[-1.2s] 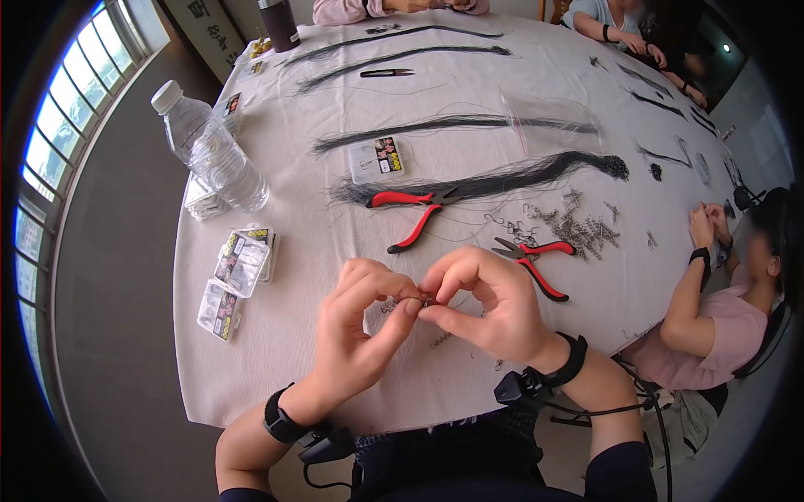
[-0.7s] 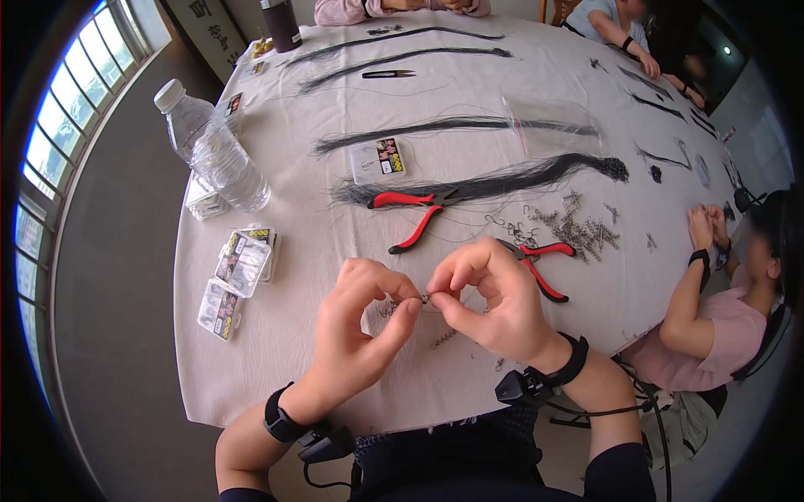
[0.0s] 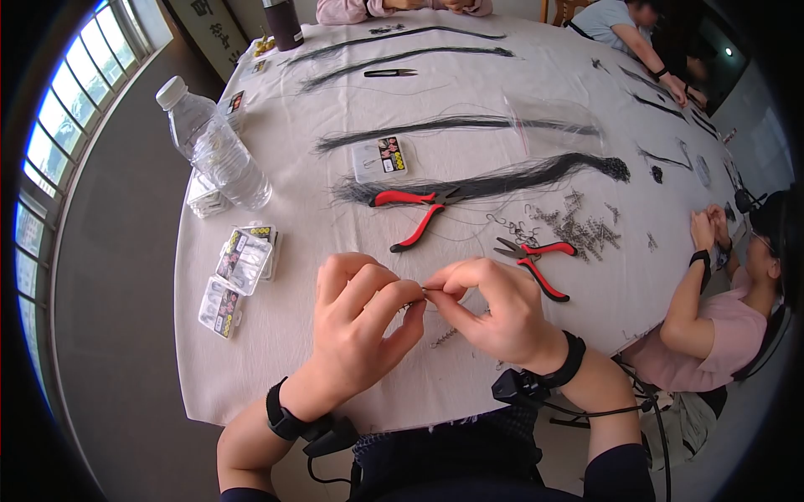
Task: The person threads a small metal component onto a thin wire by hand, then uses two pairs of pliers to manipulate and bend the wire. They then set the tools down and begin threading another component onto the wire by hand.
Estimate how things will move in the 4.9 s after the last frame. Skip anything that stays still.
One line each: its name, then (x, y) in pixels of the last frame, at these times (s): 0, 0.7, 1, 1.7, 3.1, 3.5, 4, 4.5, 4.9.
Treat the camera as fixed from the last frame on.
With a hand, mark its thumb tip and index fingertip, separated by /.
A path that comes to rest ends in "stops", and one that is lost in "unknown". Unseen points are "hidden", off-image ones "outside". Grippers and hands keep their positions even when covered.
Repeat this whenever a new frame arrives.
left hand: (403, 303)/(412, 294) (405, 302)/(411, 292) (411, 304)/(413, 293) (414, 305)/(418, 295) (412, 298)/(411, 294) (414, 300)/(413, 295) (401, 284)/(406, 288) (410, 297)/(404, 293) (413, 300)/(408, 297)
right hand: (433, 291)/(446, 283) (432, 300)/(438, 297) (443, 285)/(434, 281) (438, 283)/(448, 298) (435, 295)/(410, 291) (440, 287)/(419, 294) (439, 298)/(447, 291) stops

